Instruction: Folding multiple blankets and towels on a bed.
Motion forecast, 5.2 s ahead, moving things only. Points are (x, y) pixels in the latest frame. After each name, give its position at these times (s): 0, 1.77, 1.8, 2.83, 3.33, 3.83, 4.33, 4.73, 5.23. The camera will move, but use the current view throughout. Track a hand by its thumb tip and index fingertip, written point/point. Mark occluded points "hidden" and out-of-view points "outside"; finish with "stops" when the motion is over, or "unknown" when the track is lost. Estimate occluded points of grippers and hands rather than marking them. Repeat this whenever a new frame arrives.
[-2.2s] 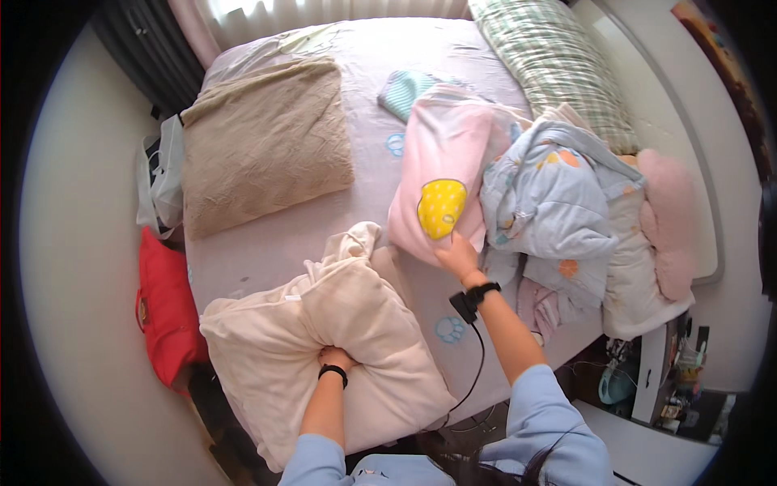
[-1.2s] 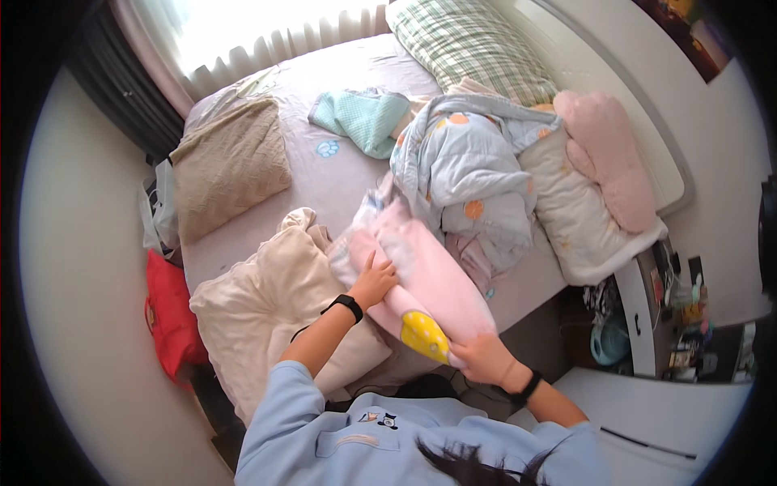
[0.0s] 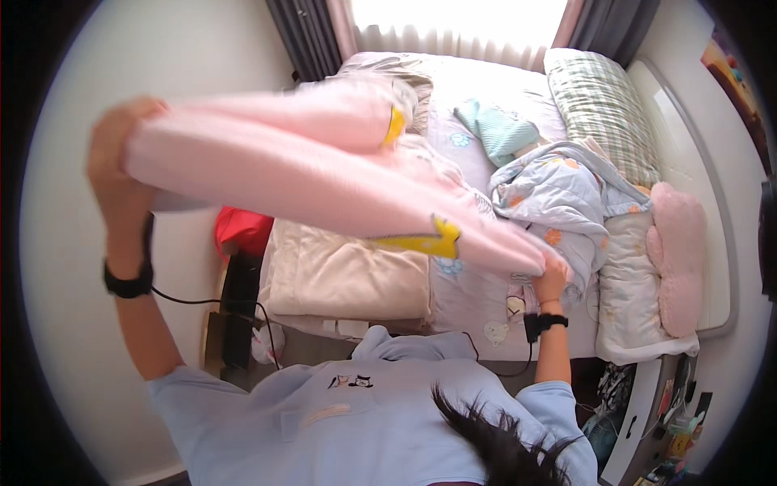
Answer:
pink elephant-print blanket: (346, 176) (376, 261) (376, 261) (320, 239) (330, 256) (290, 194) (379, 251) (374, 242) (328, 201)
left hand: (157, 129)/(155, 102) (305, 338)/(288, 327) (308, 338)/(293, 331) (255, 273)/(267, 270) (254, 264)/(272, 267) (191, 154)/(197, 155) (314, 268)/(319, 271) (316, 251)/(323, 259) (228, 195)/(239, 198)
right hand: (534, 263)/(538, 250) (493, 326)/(497, 330) (492, 323)/(492, 328) (297, 306)/(294, 291) (385, 271)/(406, 264) (322, 140)/(322, 150) (433, 253)/(440, 258) (425, 255)/(428, 255) (406, 181)/(416, 175)

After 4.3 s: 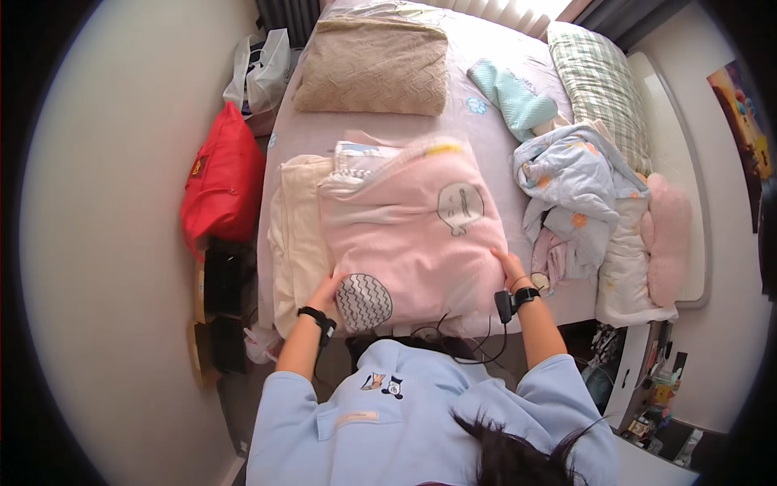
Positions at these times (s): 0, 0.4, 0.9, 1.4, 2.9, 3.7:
pink elephant-print blanket: (415, 237) (415, 229) (414, 198) (509, 283) stops
light blue patterned quilt: (574, 185) (574, 185) (574, 185) (574, 185) (576, 229) (460, 241)
left hand: (346, 267)/(348, 267) (356, 251)/(365, 260) (246, 203)/(265, 205) (370, 295)/(367, 263) (561, 189)/(555, 195) (341, 305)/(320, 308)
right hand: (492, 246)/(492, 247) (489, 250)/(485, 247) (528, 194)/(521, 179) (515, 293)/(513, 290) (560, 301)/(556, 294) (568, 295)/(567, 294)

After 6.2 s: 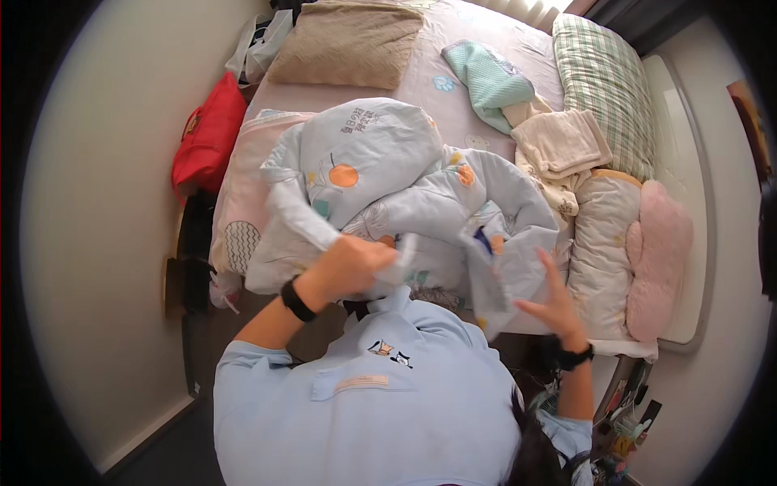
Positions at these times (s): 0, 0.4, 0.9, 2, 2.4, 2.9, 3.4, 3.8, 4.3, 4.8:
light blue patterned quilt: (401, 194) (410, 203) (432, 180) (455, 190) (477, 193) (513, 217) (481, 190) (455, 191) (459, 188) (448, 184)
left hand: (372, 264)/(377, 257) (389, 271)/(391, 252) unknown
right hand: (527, 311)/(547, 260) (496, 261)/(476, 244) (525, 156)/(525, 140) (585, 265)/(584, 261) (498, 242)/(488, 233) (506, 261)/(558, 215) (527, 248)/(515, 241) (515, 234)/(506, 228) (485, 250)/(508, 222) (525, 241)/(524, 227)

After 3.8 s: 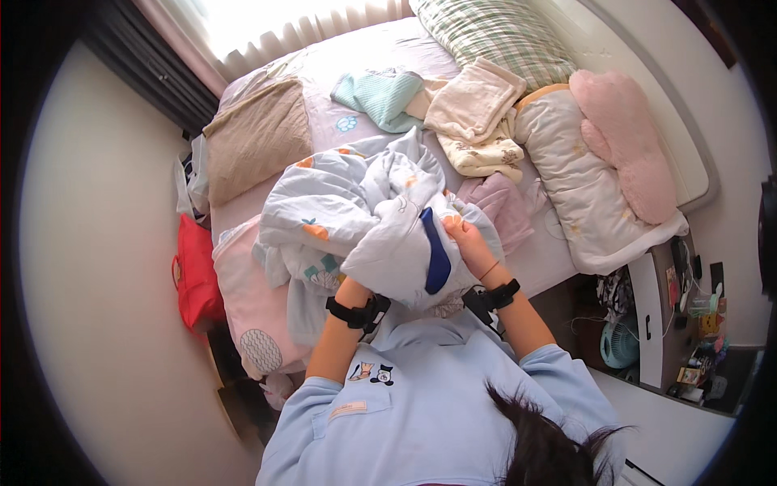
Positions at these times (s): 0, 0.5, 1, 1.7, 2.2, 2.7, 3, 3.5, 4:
light blue patterned quilt: (370, 219) (358, 220) (353, 220) (332, 255) (319, 282) (315, 303) (311, 287) (318, 259) (356, 247)
left hand: (397, 231)/(405, 221) (413, 248)/(410, 211) (403, 229)/(405, 226) (305, 425)/(334, 413) outside outside (158, 478)/(150, 462) (137, 389)/(134, 371) (207, 317)/(211, 311)
right hand: (445, 219)/(439, 218) (413, 253)/(416, 218) (448, 222)/(446, 208) (388, 293)/(365, 281) (414, 279)/(414, 275) (416, 245)/(420, 242) (425, 221)/(426, 221) (520, 103)/(514, 114) (522, 198)/(529, 183)

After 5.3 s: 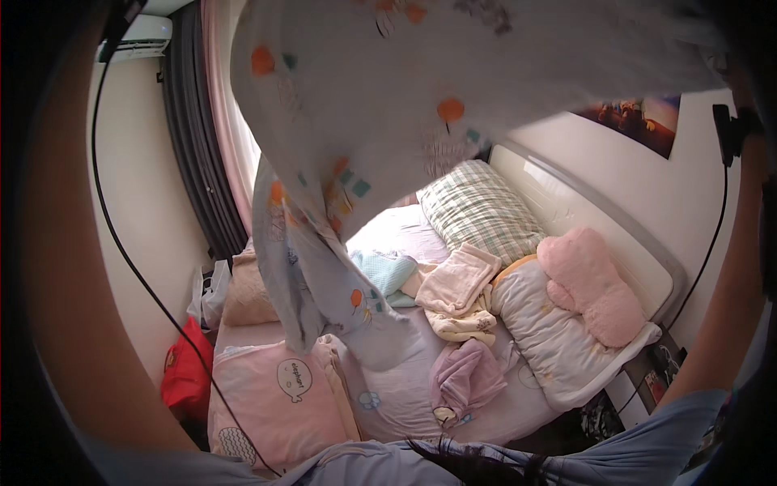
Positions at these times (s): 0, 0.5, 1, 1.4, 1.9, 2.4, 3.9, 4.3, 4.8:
light blue patterned quilt: hidden hidden (384, 393) (384, 394) (395, 370) (392, 360) (388, 368) (380, 395) (379, 383)

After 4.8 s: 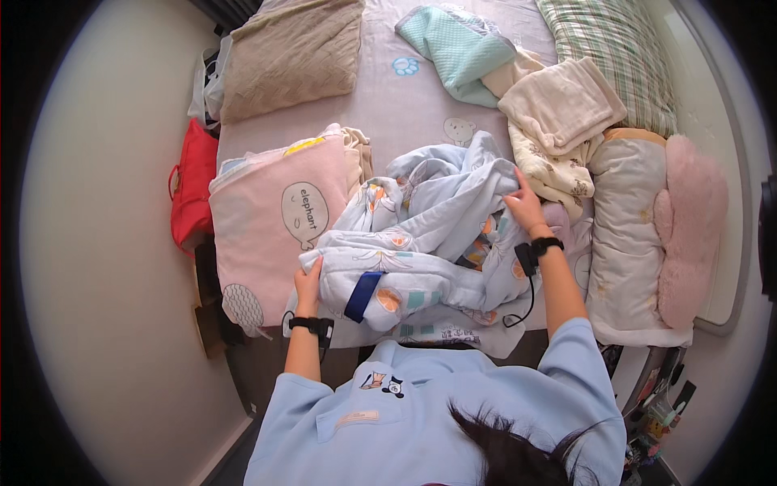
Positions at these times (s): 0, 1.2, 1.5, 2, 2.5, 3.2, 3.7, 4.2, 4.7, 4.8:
light blue patterned quilt: (419, 243) (453, 267) (453, 257) (438, 250) (455, 270) (443, 275) (455, 289) (440, 277) (483, 311) (468, 355)
left hand: (319, 255)/(321, 256) (392, 269)/(388, 258) (407, 224)/(406, 217) (418, 230)/(409, 218) (418, 290)/(435, 272) (410, 380)/(431, 375) (412, 385)/(428, 379) (416, 382)/(431, 376) (321, 407)/(344, 399) (286, 485)/(325, 472)
right hand: (507, 194)/(515, 169) (559, 345)/(559, 345) (554, 228)/(561, 221) (499, 241)/(498, 234) (517, 357)/(516, 352) (555, 242)/(552, 243) (456, 347)/(455, 336) (497, 247)/(499, 253) (650, 296)/(658, 288) (651, 291)/(660, 282)

